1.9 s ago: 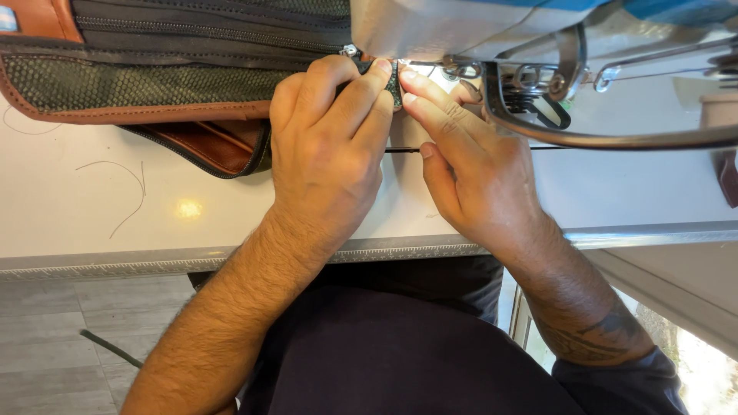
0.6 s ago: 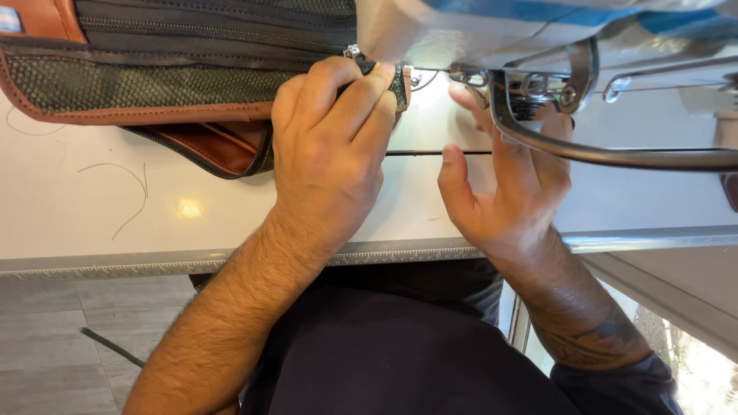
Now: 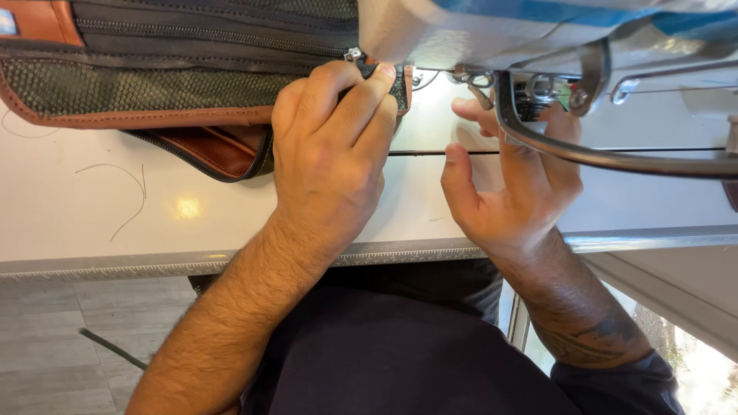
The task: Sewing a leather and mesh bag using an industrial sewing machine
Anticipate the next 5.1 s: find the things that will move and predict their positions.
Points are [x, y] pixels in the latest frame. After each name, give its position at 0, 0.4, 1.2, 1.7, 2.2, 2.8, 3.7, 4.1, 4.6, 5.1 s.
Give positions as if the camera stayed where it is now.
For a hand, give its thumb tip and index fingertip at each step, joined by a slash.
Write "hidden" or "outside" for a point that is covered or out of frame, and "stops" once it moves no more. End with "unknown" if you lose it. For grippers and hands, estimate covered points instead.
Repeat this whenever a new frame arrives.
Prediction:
green mesh bag with brown leather trim: [184, 63] [186, 66] [186, 66] [184, 67] [185, 69] [181, 73] [145, 23] outside outside outside
left hand: [384, 97]/[385, 99] [386, 96]/[385, 100] [390, 90]/[387, 95] [392, 91]/[389, 93] [391, 97]/[386, 95] [392, 89]/[384, 100] [213, 175]/[186, 124] [322, 113]/[313, 134] [355, 106]/[337, 151] [379, 102]/[348, 153]
right hand: [459, 137]/[497, 84] [458, 140]/[457, 104] [421, 153]/[415, 107] [422, 150]/[411, 107] [419, 151]/[412, 106] [418, 150]/[413, 103] [447, 152]/[432, 122] [381, 210]/[388, 153] [373, 207]/[400, 152] [346, 213]/[383, 141]

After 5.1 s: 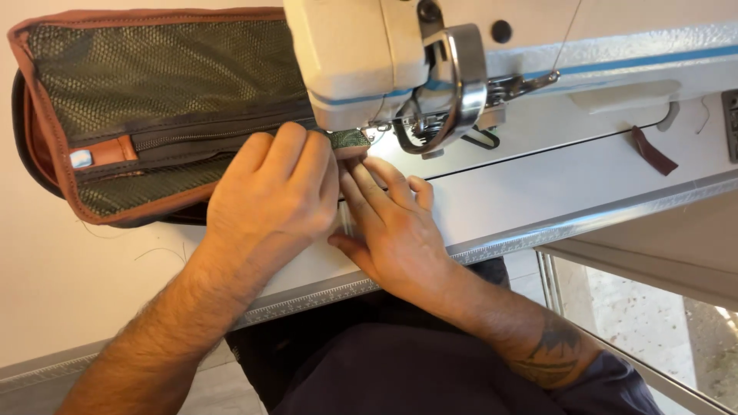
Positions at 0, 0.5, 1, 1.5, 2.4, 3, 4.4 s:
green mesh bag with brown leather trim: [173, 110] [186, 98] [175, 94] [186, 101] [170, 119] [161, 125] [168, 106]
left hand: [318, 145]/[310, 182] [336, 147]/[328, 175] [349, 151]/[322, 184] [361, 142]/[340, 143] [327, 162]/[323, 173] [317, 155]/[324, 170] [337, 190]/[334, 186]
right hand: [329, 235]/[342, 176] [310, 231]/[335, 174] [288, 204]/[290, 189] [384, 194]/[382, 177] [369, 146]/[361, 149] [355, 142]/[368, 162] [347, 168]/[339, 164]

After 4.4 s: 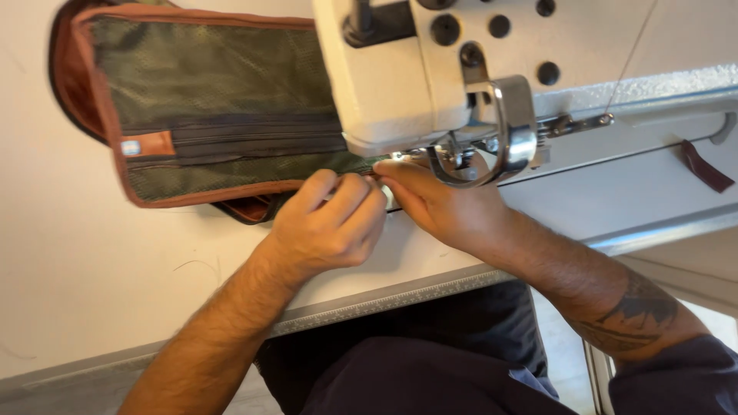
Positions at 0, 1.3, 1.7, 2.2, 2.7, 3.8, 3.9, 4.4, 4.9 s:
green mesh bag with brown leather trim: [213, 106] [227, 102] [227, 102] [230, 109] [224, 96] [217, 110] stops
left hand: [379, 198]/[374, 195] [358, 190]/[358, 196] [362, 187]/[361, 187] [364, 198]/[364, 186] [361, 180]/[357, 186] [343, 154]/[349, 191] [349, 157]/[349, 193] [341, 155]/[348, 176] [353, 156]/[360, 167]
right hand: [388, 176]/[380, 172] [400, 173]/[385, 161] [392, 180]/[379, 172] [401, 179]/[394, 166] [388, 174]/[378, 169] [393, 170]/[383, 167] [392, 169]/[377, 153] [399, 154]/[404, 158] [399, 188]/[389, 170]

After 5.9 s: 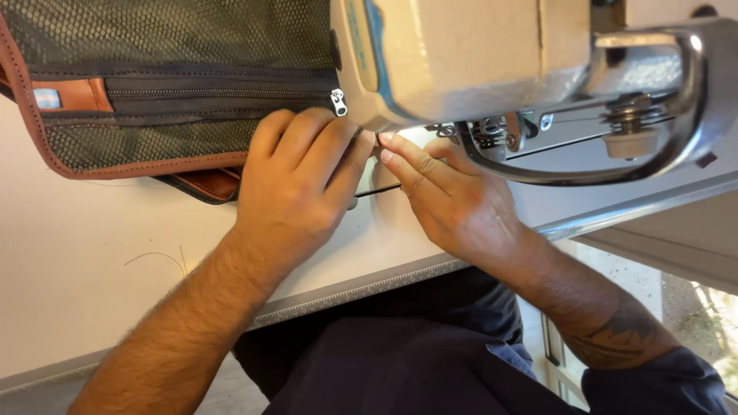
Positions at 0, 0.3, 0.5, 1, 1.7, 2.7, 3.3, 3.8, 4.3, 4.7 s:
green mesh bag with brown leather trim: [173, 75] [172, 73] [169, 77] [161, 73] [161, 32] [228, 44] [347, 117] [440, 100] [411, 109] [346, 118]
left hand: [355, 142]/[362, 134] [366, 137]/[355, 146] [356, 132]/[355, 145] [356, 125]/[352, 157] [396, 135]/[365, 159] [398, 129]/[389, 133] [391, 140]/[369, 135] [477, 116]/[434, 145] [423, 133]/[423, 131] [400, 138]/[405, 128]
right hand: [411, 168]/[383, 150] [410, 169]/[397, 149] [411, 145]/[407, 144] [389, 154]/[415, 189] [505, 151]/[509, 161] [484, 136]/[471, 136] [500, 140]/[503, 162] [475, 150]/[470, 169] [463, 152]/[462, 166] [502, 150]/[503, 154]

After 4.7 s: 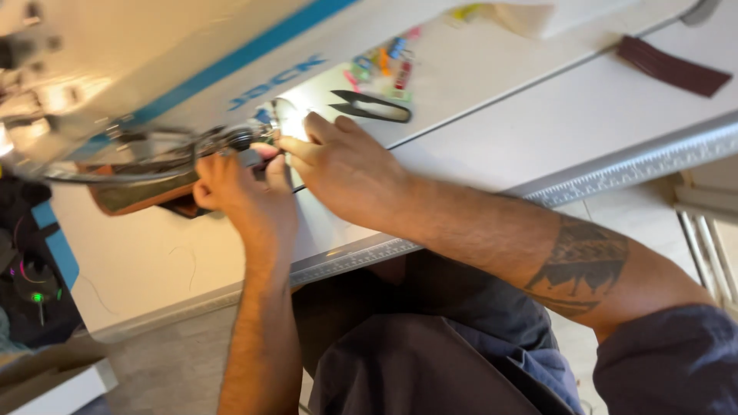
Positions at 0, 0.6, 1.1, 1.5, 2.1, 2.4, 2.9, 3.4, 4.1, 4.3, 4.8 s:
green mesh bag with brown leather trim: [150, 187] [94, 170] [90, 166] [94, 164] [91, 164] [105, 157] [95, 164] [105, 156] [112, 157] [103, 163] [84, 161]
left hand: [284, 162]/[269, 159] [259, 168]/[254, 174] [242, 169]/[229, 172] [223, 179]/[228, 185] [223, 174]/[219, 179] [235, 173]/[229, 161] [225, 176]/[230, 179] [236, 162]/[237, 154] [241, 152]/[243, 151] [239, 153]/[235, 154] [190, 182]/[193, 187]
right hand: [306, 167]/[304, 170] [281, 180]/[280, 174] [279, 192]/[279, 185] [289, 189]/[286, 178] [275, 191]/[261, 179] [278, 191]/[259, 179] [276, 194]/[260, 179] [281, 194]/[256, 180] [278, 190]/[260, 173] [275, 202]/[243, 181] [277, 201]/[248, 175]

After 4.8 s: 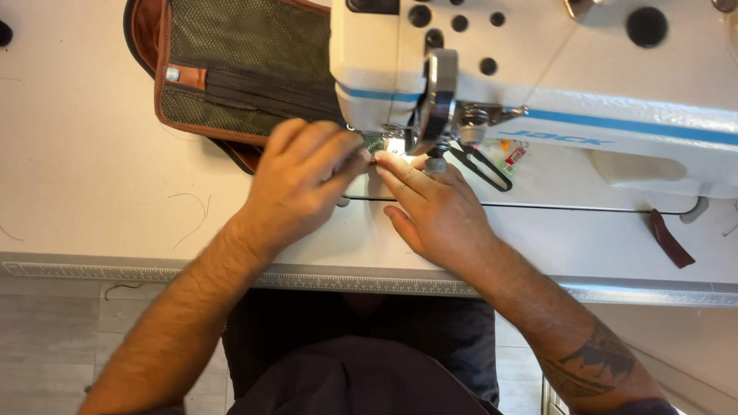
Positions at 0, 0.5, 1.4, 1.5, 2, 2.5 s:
green mesh bag with brown leather trim: [242, 71] [252, 52] [238, 80] [237, 81] [237, 85] [239, 92]
left hand: [364, 156]/[362, 163] [360, 149]/[353, 157] [363, 150]/[360, 157] [367, 150]/[362, 157] [362, 145]/[364, 141] [357, 145]/[355, 156]
right hand: [389, 207]/[379, 171] [397, 185]/[389, 162] [390, 186]/[384, 155] [391, 187]/[383, 154] [396, 195]/[385, 155] [396, 194]/[384, 161]

